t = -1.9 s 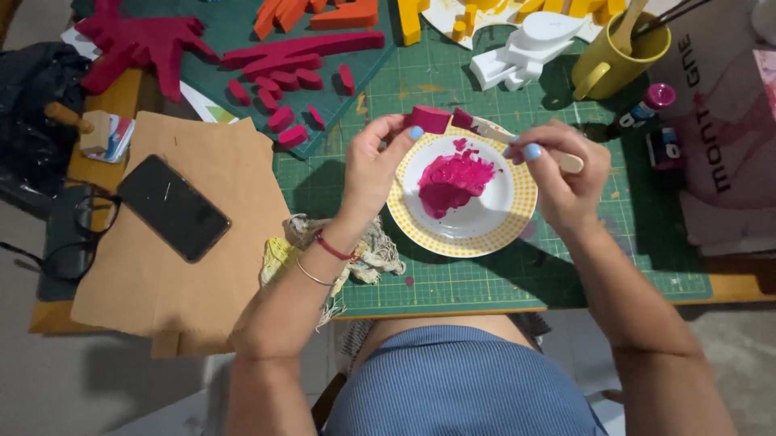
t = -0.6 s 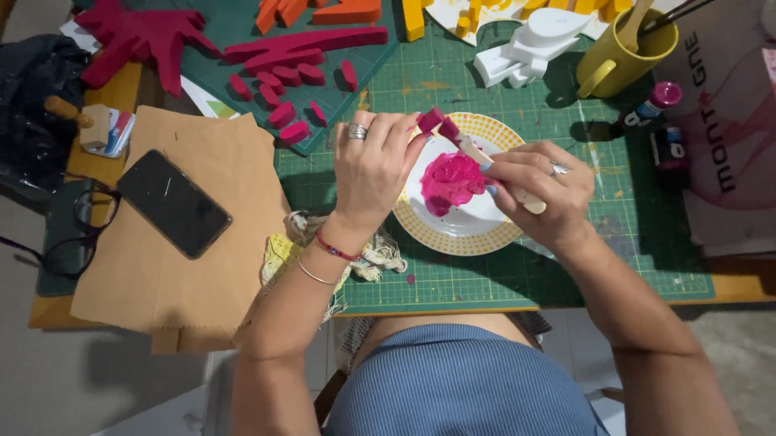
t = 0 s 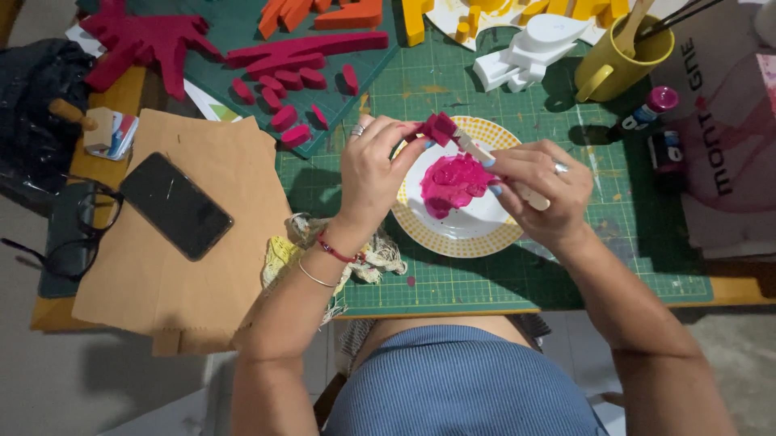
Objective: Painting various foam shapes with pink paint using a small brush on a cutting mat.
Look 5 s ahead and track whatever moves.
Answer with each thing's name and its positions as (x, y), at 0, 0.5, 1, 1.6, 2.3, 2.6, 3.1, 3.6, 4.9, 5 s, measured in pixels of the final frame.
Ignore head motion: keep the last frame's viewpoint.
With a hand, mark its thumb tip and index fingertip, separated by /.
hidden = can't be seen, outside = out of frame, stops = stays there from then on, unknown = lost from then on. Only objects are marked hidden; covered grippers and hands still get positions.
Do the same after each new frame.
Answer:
small wooden-handled paintbrush: (495, 166) (486, 163) (490, 167) (497, 160) (499, 166) (489, 172) (480, 177) (516, 145) (535, 154) (530, 157)
left hand: (430, 140)/(418, 130) (426, 136)/(414, 129) (417, 130)/(406, 125) (421, 129)/(416, 124) (434, 144)/(420, 135) (435, 146)/(417, 139) (426, 144)/(413, 134) (427, 140)/(410, 135) stops
right hand: (492, 180)/(486, 165) (486, 177)/(480, 165) (492, 176)/(485, 169) (502, 169)/(493, 161) (495, 170)/(490, 166) (483, 178)/(481, 175) (483, 197)/(476, 190) (523, 154)/(514, 142) (553, 156)/(542, 155) (547, 163)/(535, 160)

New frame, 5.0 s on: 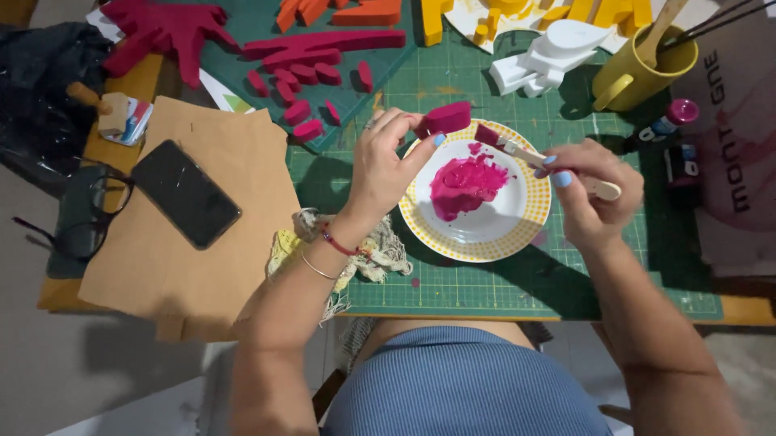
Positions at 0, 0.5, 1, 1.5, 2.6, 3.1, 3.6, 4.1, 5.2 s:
small wooden-handled paintbrush: (544, 162) (527, 168) (553, 162) (562, 147) (559, 151) (569, 140) (546, 138) (541, 137) (490, 147)
pink foam teardrop: (447, 117) (461, 129) (458, 131) (465, 139) (482, 161) (469, 159) (441, 119) (330, 56) (354, 95)
left hand: (436, 137)/(425, 129) (448, 144)/(433, 138) (443, 136)/(435, 127) (435, 140)/(443, 132) (447, 163)/(462, 160) (447, 141)/(448, 143) (438, 139)/(440, 128) (328, 76)/(324, 67) (340, 96)/(337, 90)
right hand: (562, 170)/(549, 166) (530, 180)/(521, 172) (573, 161)/(563, 160) (580, 144)/(569, 144) (581, 138)/(565, 145) (592, 127)/(577, 136) (578, 155)/(559, 134) (569, 145)/(553, 135) (499, 148)/(490, 143)

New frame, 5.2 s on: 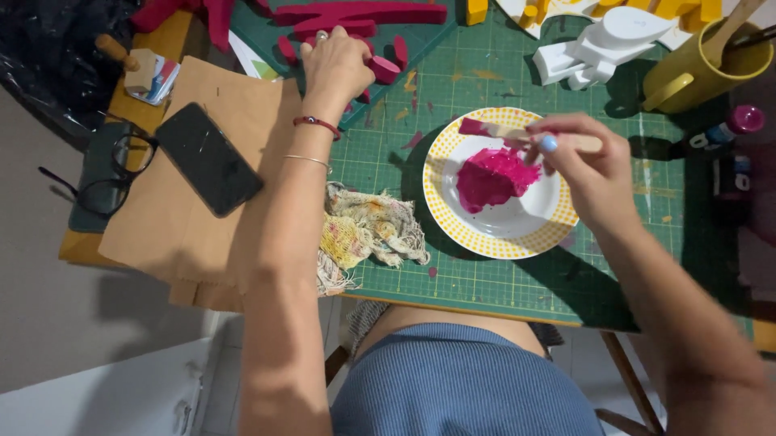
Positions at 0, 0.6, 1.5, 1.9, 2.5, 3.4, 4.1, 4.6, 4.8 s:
small wooden-handled paintbrush: (529, 136) (415, 62) (413, 54) (413, 67) (449, 41) (372, 40) (386, 42) (364, 34) (365, 43)
left hand: (369, 68)/(367, 62) (368, 55)/(369, 63) (358, 57)/(364, 62) (359, 56)/(364, 59) (344, 46)/(347, 41) (321, 43)/(331, 37) (332, 38)/(336, 32) (316, 32)/(319, 20) (316, 33)/(318, 22)
right hand: (539, 138)/(529, 131) (410, 58)/(412, 53) (409, 50)/(412, 49) (410, 64)/(413, 61) (450, 31)/(449, 36) (368, 38)/(367, 34) (381, 39)/(385, 47) (353, 33)/(357, 29) (356, 43)/(358, 36)

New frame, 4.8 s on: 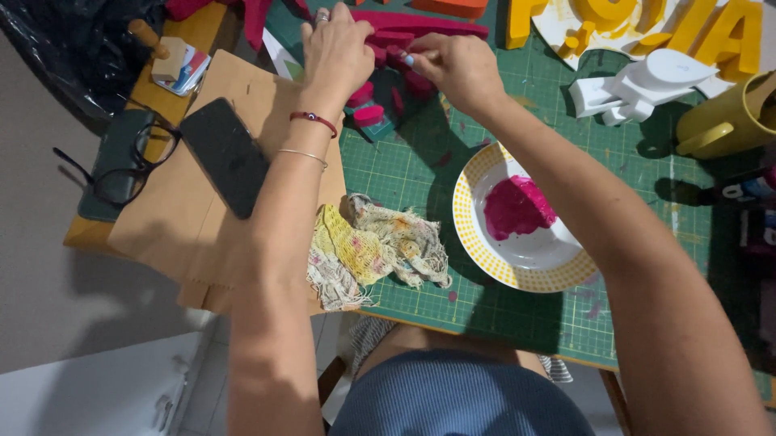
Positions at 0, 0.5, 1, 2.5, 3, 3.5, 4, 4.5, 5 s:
small wooden-handled paintbrush: (418, 57) (435, 61) (433, 46) (424, 55) (441, 64) (449, 56) (435, 51) (444, 55) (444, 48)
left hand: (366, 41)/(368, 29) (378, 47)/(383, 41) (375, 45)/(380, 35) (382, 41)/(386, 37) (384, 43)/(387, 41) (383, 42)/(386, 40) (377, 44)/(387, 41) (378, 45)/(382, 40) (349, 32)/(355, 27)
right hand: (409, 56)/(411, 49) (427, 59)/(429, 56) (430, 40)/(431, 45) (419, 55)/(416, 50) (435, 62)/(430, 60) (446, 51)/(442, 54) (434, 50)/(429, 59) (439, 52)/(437, 53) (442, 47)/(437, 49)

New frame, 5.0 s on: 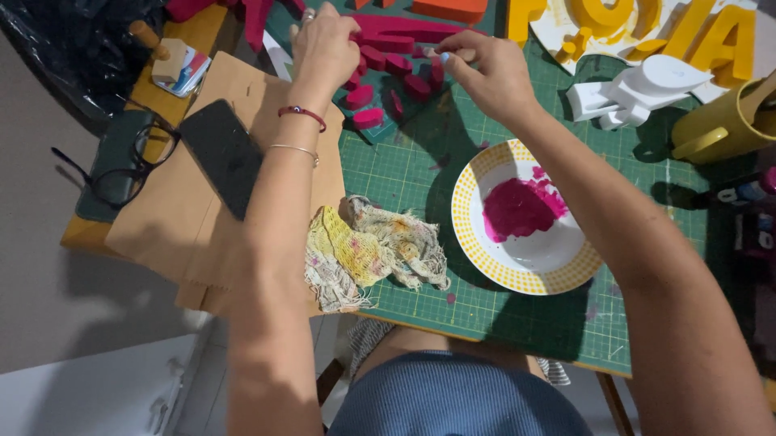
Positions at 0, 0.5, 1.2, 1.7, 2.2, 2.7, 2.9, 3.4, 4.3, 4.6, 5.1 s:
small wooden-handled paintbrush: (445, 53) (394, 48) (405, 58) (401, 62) (392, 66) (390, 65) (393, 69) (395, 64) (381, 62) (383, 64) (396, 46)
right hand: (443, 52)/(438, 54) (388, 48)/(386, 43) (401, 57)/(398, 54) (402, 54)/(393, 48) (403, 78)/(391, 68) (401, 80)/(387, 60) (406, 78)/(393, 68) (407, 66)/(394, 58) (393, 74)/(377, 63) (397, 75)/(383, 64) (413, 57)/(393, 46)

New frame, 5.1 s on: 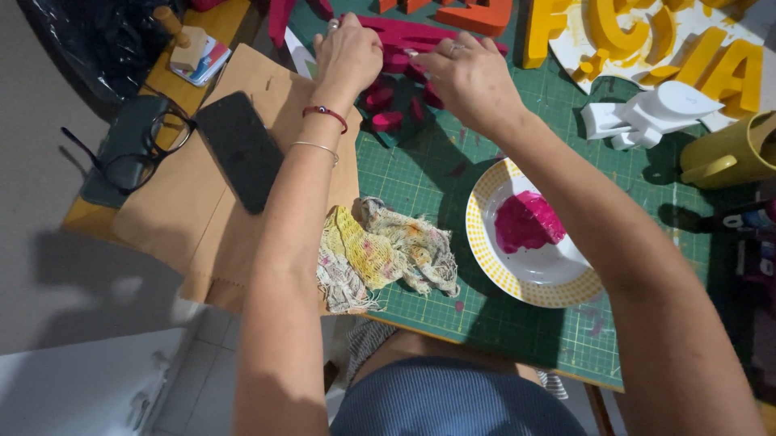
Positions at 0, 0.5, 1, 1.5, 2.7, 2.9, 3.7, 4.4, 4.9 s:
small wooden-handled paintbrush: (416, 56) (412, 70) (425, 54) (419, 65) (524, 78) (617, 139) (638, 162) (642, 171) (664, 172)
pink foam teardrop: hidden hidden hidden hidden (445, 20) (505, 75) (564, 163) (565, 168) (558, 166)
left hand: (373, 42)/(376, 50) (376, 41)/(375, 49) (379, 48)/(376, 43) (379, 45)/(374, 39) (435, 27)/(424, 5) (482, 82)/(481, 53) (521, 168)/(540, 137) (520, 166)/(538, 147) (513, 164)/(529, 146)
right hand: (432, 68)/(414, 55) (424, 80)/(411, 65) (444, 65)/(429, 50) (425, 69)/(412, 53) (541, 97)/(522, 79) (640, 155)/(633, 142) (670, 162)/(648, 153) (668, 169)/(652, 166) (693, 170)/(682, 168)

